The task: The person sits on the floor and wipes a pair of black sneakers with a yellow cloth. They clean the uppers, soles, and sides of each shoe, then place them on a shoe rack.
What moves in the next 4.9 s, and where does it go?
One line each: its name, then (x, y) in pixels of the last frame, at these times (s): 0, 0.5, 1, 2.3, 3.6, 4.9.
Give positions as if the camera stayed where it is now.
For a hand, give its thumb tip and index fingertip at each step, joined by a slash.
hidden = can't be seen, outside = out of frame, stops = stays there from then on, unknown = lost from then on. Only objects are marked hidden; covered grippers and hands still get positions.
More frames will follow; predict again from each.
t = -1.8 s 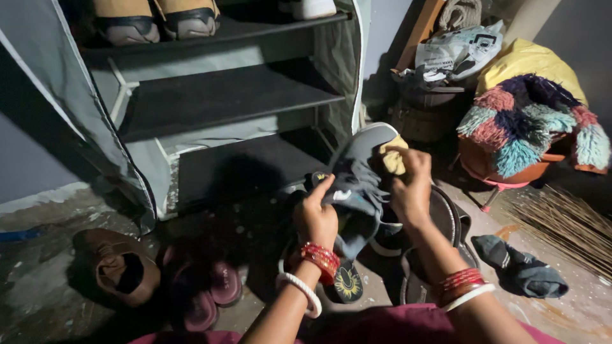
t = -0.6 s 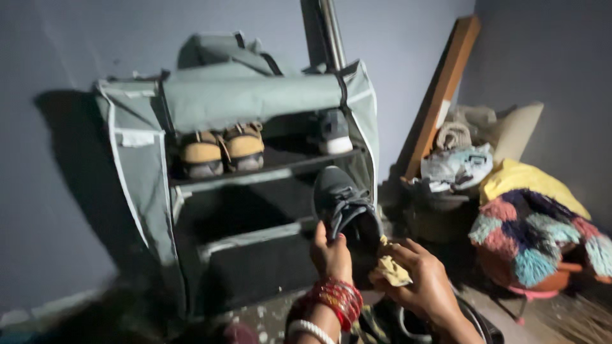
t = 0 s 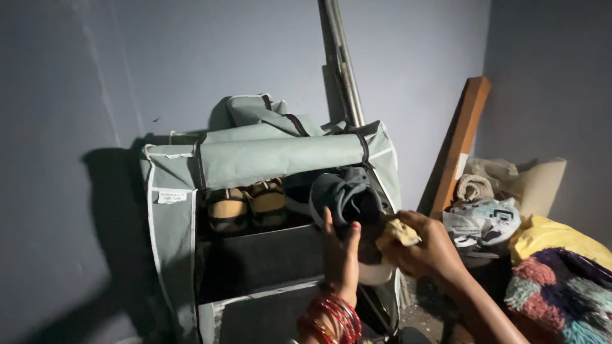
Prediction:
dark gray sneaker with white sole: (348, 205) (321, 185) (318, 198) (317, 199) (317, 199) hidden
yellow cloth: (399, 234) (350, 189) (334, 183) (365, 209) outside outside
left hand: (356, 224)/(326, 207) (341, 212)/(321, 194) (337, 210)/(322, 197) (357, 215)/(357, 204) outside outside
right hand: (393, 247)/(393, 230) (344, 198)/(345, 193) (333, 195)/(332, 179) (362, 215)/(361, 198) outside outside

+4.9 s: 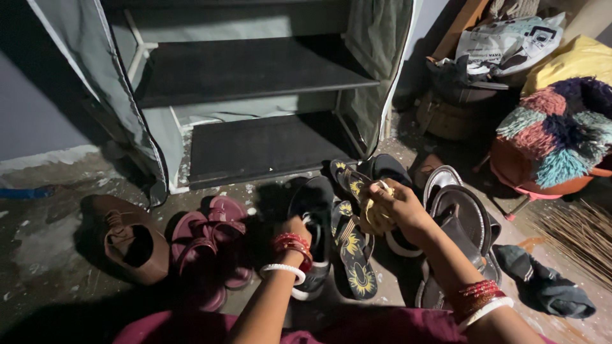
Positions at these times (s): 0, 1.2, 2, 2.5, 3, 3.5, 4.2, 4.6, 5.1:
yellow cloth: (377, 204) (374, 193) (362, 215) (368, 204) (373, 191) (367, 184) (370, 176) (386, 179) (367, 186)
black sneaker with cream sole: (312, 234) (338, 220) (338, 208) (346, 207) (338, 212) (334, 220) (335, 217) (339, 221) (332, 215)
left hand: (300, 231)/(296, 221) (320, 238)/(320, 200) (318, 235)/(320, 200) (321, 232)/(325, 219) (319, 236)/(324, 201) (321, 237)/(323, 203) (328, 236)/(331, 219) (324, 235)/(328, 203) (314, 228)/(317, 200)
right hand: (375, 186)/(370, 192) (377, 200)/(375, 192) (382, 205)/(374, 203) (327, 228)/(321, 208) (360, 216)/(378, 184) (373, 202)/(368, 184) (367, 199)/(361, 183) (386, 194)/(385, 185) (377, 201)/(377, 191)

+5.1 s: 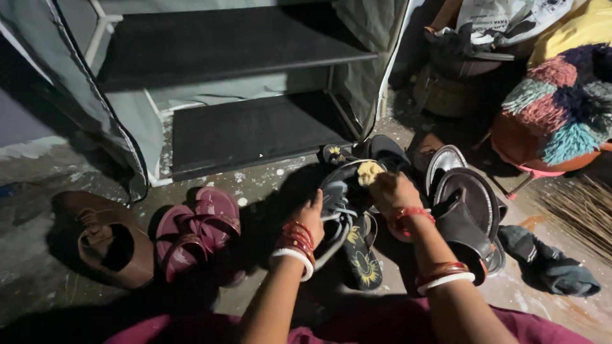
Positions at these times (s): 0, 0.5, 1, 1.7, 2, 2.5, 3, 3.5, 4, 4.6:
yellow cloth: (370, 173) (362, 161) (381, 161) (363, 199) (341, 211) (350, 194) (339, 195) (363, 192) (368, 188) (372, 187)
black sneaker with cream sole: (335, 205) (319, 209) (319, 209) (333, 204) (333, 206) (332, 208) (329, 209) (333, 206) (330, 204) (322, 211)
left hand: (316, 219)/(318, 190) (371, 187)/(366, 167) (346, 151)/(370, 154) (333, 248)/(330, 193) (329, 247)/(329, 208) (326, 249)/(330, 205) (326, 241)/(332, 201) (326, 244)/(332, 200) (326, 245)/(332, 197) (320, 253)/(306, 238)
right hand: (381, 189)/(381, 178) (371, 168)/(363, 157) (360, 161)/(368, 152) (367, 204)/(364, 183) (349, 218)/(343, 191) (347, 209)/(339, 193) (338, 201)/(327, 183) (366, 207)/(371, 190) (369, 207)/(376, 189) (377, 193)/(373, 192)

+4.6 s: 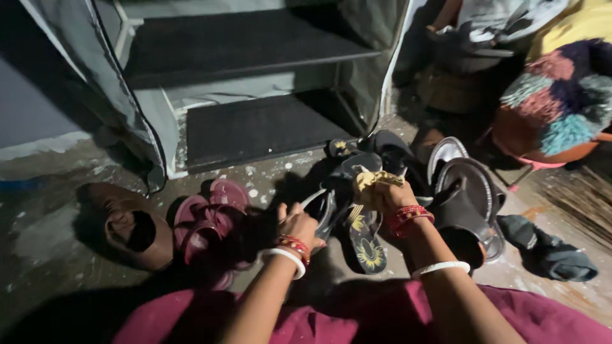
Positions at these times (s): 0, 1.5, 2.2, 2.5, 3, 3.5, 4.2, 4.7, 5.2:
yellow cloth: (373, 183) (371, 154) (400, 174) (384, 154) (387, 157) (383, 162) (408, 167) (416, 163) (352, 142)
black sneaker with cream sole: (325, 205) (353, 183) (357, 182) (360, 196) (361, 193) (372, 195) (362, 188) (364, 190) (354, 189)
left hand: (324, 245)/(310, 231) (335, 152)/(340, 159) (336, 132)/(340, 145) (351, 138)/(351, 150) (345, 137)/(346, 149) (367, 146)/(363, 149) (345, 137)/(346, 153) (341, 130)/(343, 149) (331, 140)/(334, 143)
right hand: (378, 187)/(374, 187) (367, 163)/(366, 154) (380, 174)/(376, 167) (400, 161)/(389, 148) (391, 163)/(384, 160) (401, 168)/(389, 158) (395, 168)/(391, 163) (402, 162)/(395, 161) (348, 145)/(354, 129)

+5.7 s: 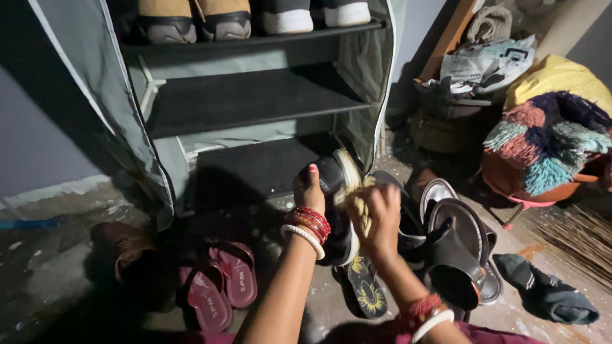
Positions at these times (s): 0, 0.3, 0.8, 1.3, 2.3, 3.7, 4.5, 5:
yellow cloth: (360, 204) (349, 175) (345, 184) (346, 190) (350, 192) (380, 195) (346, 238) (350, 201)
black sneaker with cream sole: (337, 205) (339, 214) (331, 201) (330, 202) (334, 227) (344, 230) (342, 257) (342, 265)
left hand: (312, 165)/(309, 171) (320, 166)/(314, 169) (311, 161)/(305, 169) (310, 162)/(304, 170) (324, 179)/(328, 182) (361, 214)/(357, 212) (335, 229)/(324, 222) (348, 193)/(345, 186)
right hand: (351, 206)/(358, 193) (346, 195)/(352, 180) (344, 200)/(356, 184) (343, 199)/(353, 191) (346, 191)/(346, 188) (374, 191)/(371, 192) (342, 248)/(343, 223) (350, 194)/(347, 196)

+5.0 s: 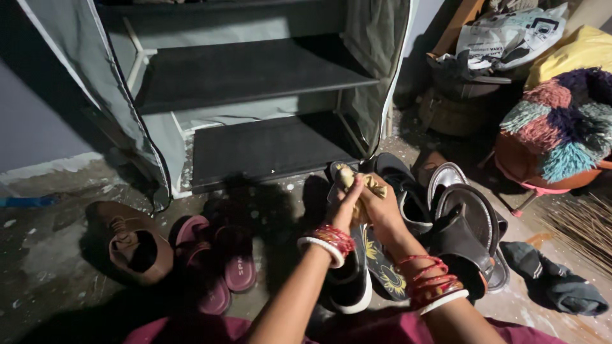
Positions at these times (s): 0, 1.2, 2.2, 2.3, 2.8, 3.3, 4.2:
yellow cloth: (359, 188) (382, 196) (355, 192) (376, 186) (375, 183) (365, 181) (349, 178)
black sneaker with cream sole: (348, 253) (350, 244) (329, 225) stops
left hand: (357, 180)/(353, 172) (330, 256)/(326, 248) (319, 245)/(318, 208) (320, 246)/(320, 210) (324, 245)/(323, 210) (324, 239)/(322, 213) (322, 239)/(320, 207)
right hand: (359, 181)/(356, 182) (388, 177)/(385, 185) (356, 216)/(350, 196) (374, 208)/(372, 187) (372, 195)/(372, 187) (367, 192)/(367, 185) (356, 199)/(357, 186)

